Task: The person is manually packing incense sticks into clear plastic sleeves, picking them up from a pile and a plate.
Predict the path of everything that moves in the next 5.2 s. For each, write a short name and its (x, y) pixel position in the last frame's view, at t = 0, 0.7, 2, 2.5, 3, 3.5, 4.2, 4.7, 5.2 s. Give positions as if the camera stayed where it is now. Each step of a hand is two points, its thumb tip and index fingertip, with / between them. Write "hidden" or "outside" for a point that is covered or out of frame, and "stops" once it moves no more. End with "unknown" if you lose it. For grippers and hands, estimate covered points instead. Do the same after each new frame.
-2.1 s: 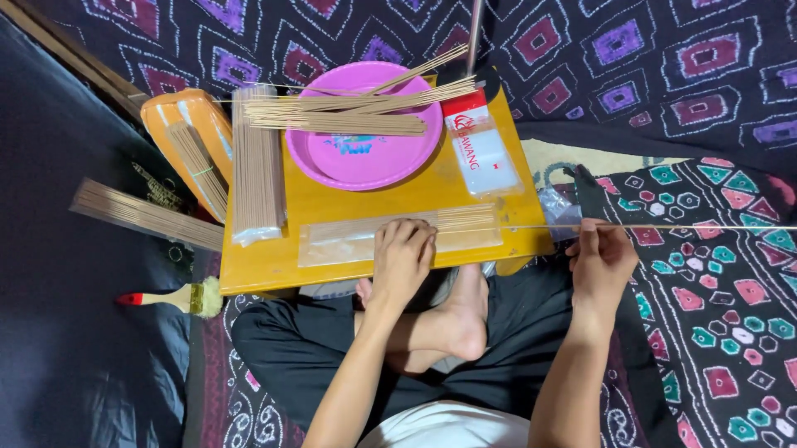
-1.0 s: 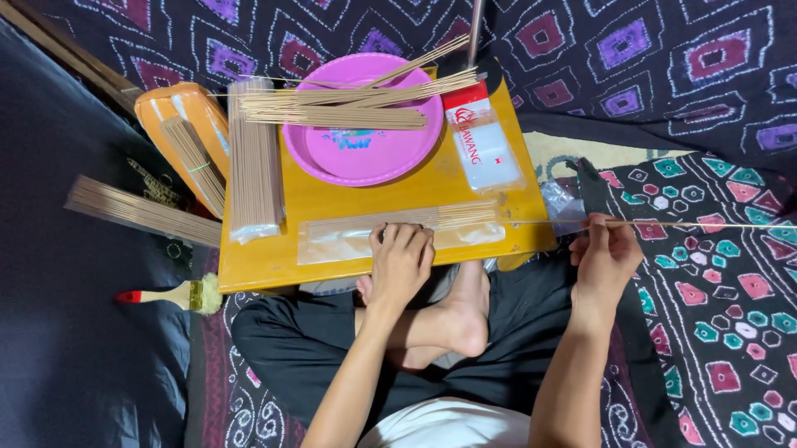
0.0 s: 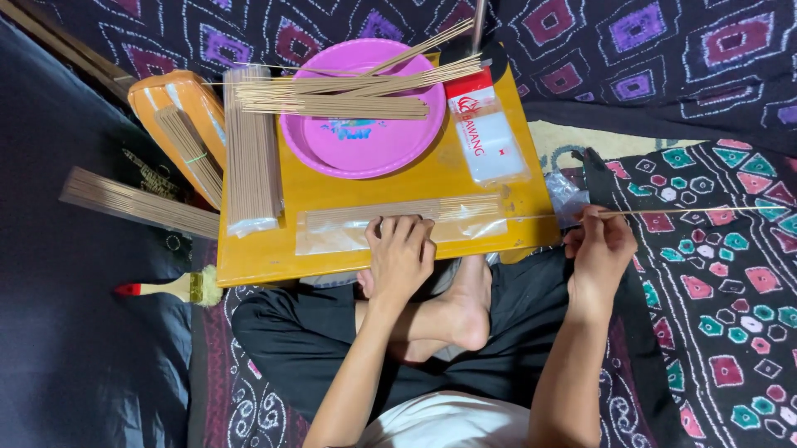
single incense stick: (648, 212) (575, 206) (503, 209) (466, 214) (418, 221) (401, 222) hidden hidden hidden
right hand: (595, 212)/(583, 210) (525, 210)/(523, 206) (553, 200)/(530, 205) (543, 204)/(519, 203) (518, 215)/(497, 219) (507, 220)/(492, 216) (492, 218)/(499, 210) (498, 218)/(506, 207) (448, 211)/(440, 198)

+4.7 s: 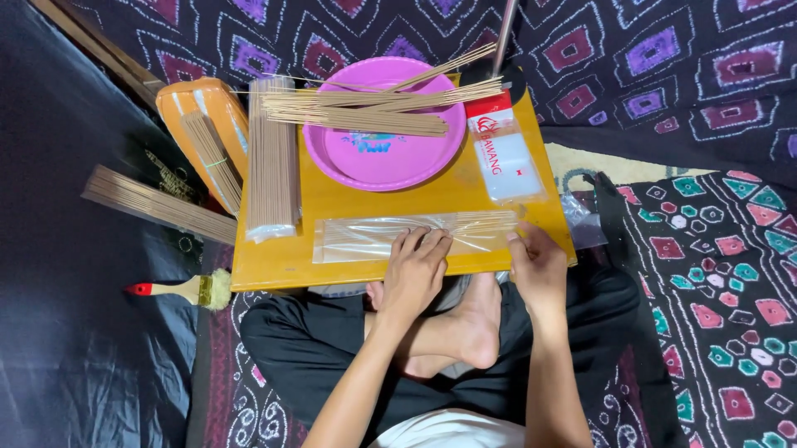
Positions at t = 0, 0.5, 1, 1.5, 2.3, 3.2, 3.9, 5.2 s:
clear plastic sleeve with incense sticks: (416, 236) (415, 240) (414, 239) (413, 238) (417, 240) (413, 236) (412, 233) (409, 220)
left hand: (441, 253)/(452, 239) (439, 258)/(450, 240) (355, 262)/(361, 248) (351, 263)/(355, 248) (358, 256)/(351, 237) (382, 246)/(373, 216) (381, 243)/(367, 211) (351, 112)/(359, 111)
right hand: (512, 237)/(520, 227) (462, 227)/(455, 215) (461, 229)/(454, 218) (425, 225)/(426, 221) (410, 235)/(416, 210) (415, 233)/(422, 213) (416, 241)/(421, 208) (404, 118)/(407, 122)

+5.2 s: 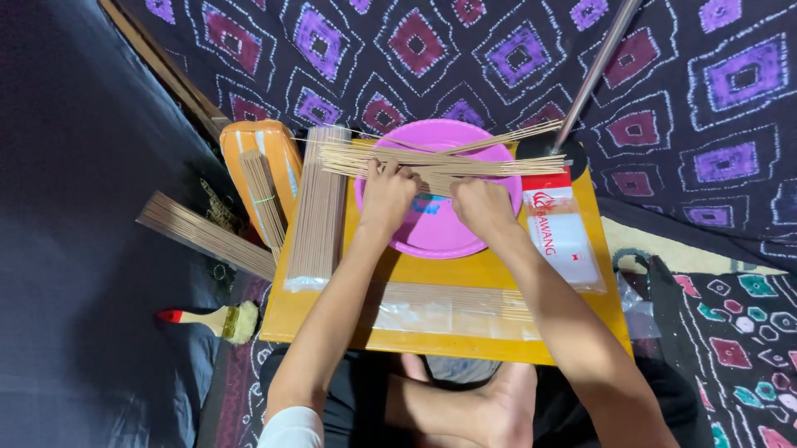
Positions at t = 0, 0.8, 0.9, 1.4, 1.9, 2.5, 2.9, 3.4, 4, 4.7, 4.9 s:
single incense stick: hidden (399, 241) (403, 294) (409, 324) (415, 332) (470, 326) (532, 329) (586, 321) (611, 331) (606, 335) (595, 336)
left hand: (406, 184)/(414, 184) (396, 243)/(390, 232) (398, 291)/(394, 280) (430, 336)/(429, 323) (479, 341)/(477, 329) (464, 335)/(465, 321) (465, 336)/(467, 321) (453, 332)/(457, 317) (452, 332)/(453, 319) (458, 335)/(457, 323) (466, 338)/(466, 324)
right hand: (458, 196)/(460, 200) (528, 282)/(507, 275) (498, 323)/(472, 326) (503, 330)/(493, 314) (490, 341)/(484, 328) (518, 330)/(510, 318) (510, 336)/(502, 320) (535, 322)/(524, 314) (545, 329)/(534, 319) (546, 331)/(533, 321) (539, 334)/(525, 322)

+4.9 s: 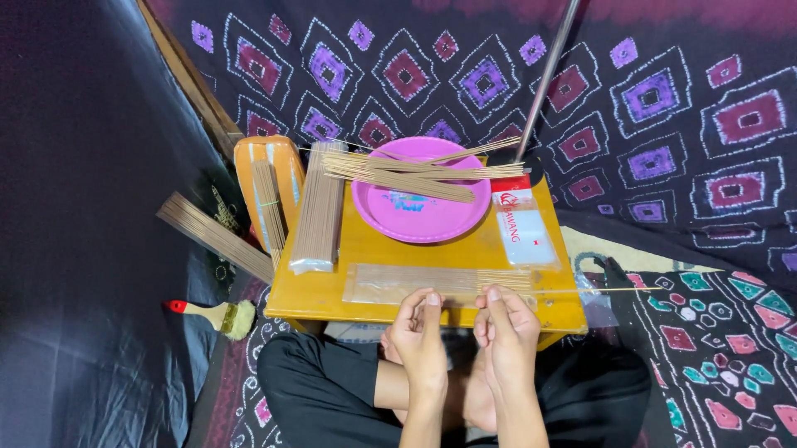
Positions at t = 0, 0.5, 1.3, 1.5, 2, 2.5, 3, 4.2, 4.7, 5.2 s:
clear plastic sleeve with incense sticks: (440, 286) (440, 286) (440, 286) (440, 286) (440, 286) (423, 271) (420, 275) (432, 268) (434, 267) (439, 272)
single incense stick: (538, 292) (500, 292) (456, 318) (494, 318) (570, 320) (652, 347) (647, 347) (623, 321) (583, 317) (550, 317)
left hand: (435, 300)/(435, 291) (419, 300)/(420, 291) (471, 316)/(468, 309) (467, 320)/(465, 312) (476, 326)/(475, 319) (444, 318)/(445, 309) (439, 330)/(442, 317) (449, 335)/(460, 314) (452, 332)/(462, 313) (456, 349)/(463, 313)
right hand: (494, 294)/(484, 288) (508, 293)/(495, 285) (495, 308)/(487, 306) (530, 312)/(521, 316) (585, 322)/(571, 324) (647, 342)/(628, 346) (624, 343)/(610, 342) (567, 318)/(559, 319) (589, 315)/(576, 315) (599, 311)/(585, 312)

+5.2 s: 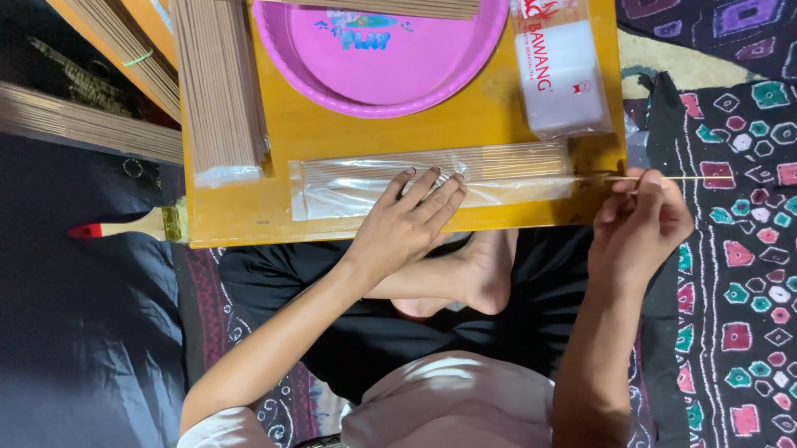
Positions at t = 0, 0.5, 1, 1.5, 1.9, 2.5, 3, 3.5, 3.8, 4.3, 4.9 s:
clear plastic sleeve with incense sticks: (431, 180) (431, 179) (431, 182) (428, 182) (429, 182) (424, 178) (431, 184) (429, 180) (424, 180) (412, 181) (411, 181)
single incense stick: (579, 178) (518, 178) (461, 180) (434, 184) (431, 186) hidden hidden hidden hidden hidden hidden
left hand: (447, 226)/(459, 182) (437, 212)/(459, 179) (447, 208)/(462, 185) (441, 219)/(463, 184) (445, 210)/(462, 185) (396, 234)/(382, 192) (371, 246)/(335, 195) (389, 215)/(354, 165) (380, 222)/(333, 170) (376, 228)/(341, 171) (408, 207)/(385, 159)
right hand: (658, 174)/(635, 173) (644, 177)/(625, 176) (607, 174)/(593, 169) (571, 175)/(557, 176) (571, 177)/(564, 170) (470, 181)/(468, 181) (471, 184)/(466, 177) (414, 196)/(426, 144) (418, 195)/(438, 137) (519, 185)/(532, 139) (568, 170)/(550, 123)

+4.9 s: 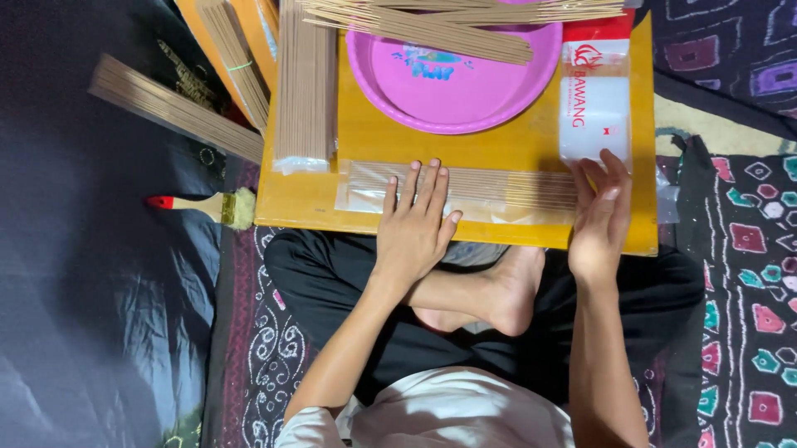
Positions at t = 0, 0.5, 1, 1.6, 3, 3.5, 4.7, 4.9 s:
clear plastic sleeve with incense sticks: (463, 193) (458, 193) (463, 195) (468, 192) (468, 180) (483, 166) stops
single incense stick: hidden hidden hidden hidden hidden hidden (381, 171) (421, 197)
left hand: (460, 213)/(445, 168) (455, 212)/(438, 168) (454, 212)/(439, 168) (460, 215)/(445, 169) (407, 165)/(411, 154) outside (397, 183)/(398, 176) (407, 202)/(409, 194)
right hand: (618, 191)/(603, 150) (622, 183)/(602, 146) (630, 181)/(616, 147) (500, 208)/(509, 197) (541, 134)/(541, 138) (490, 16)/(490, 23) (495, 206)/(464, 201) (517, 205)/(495, 190)

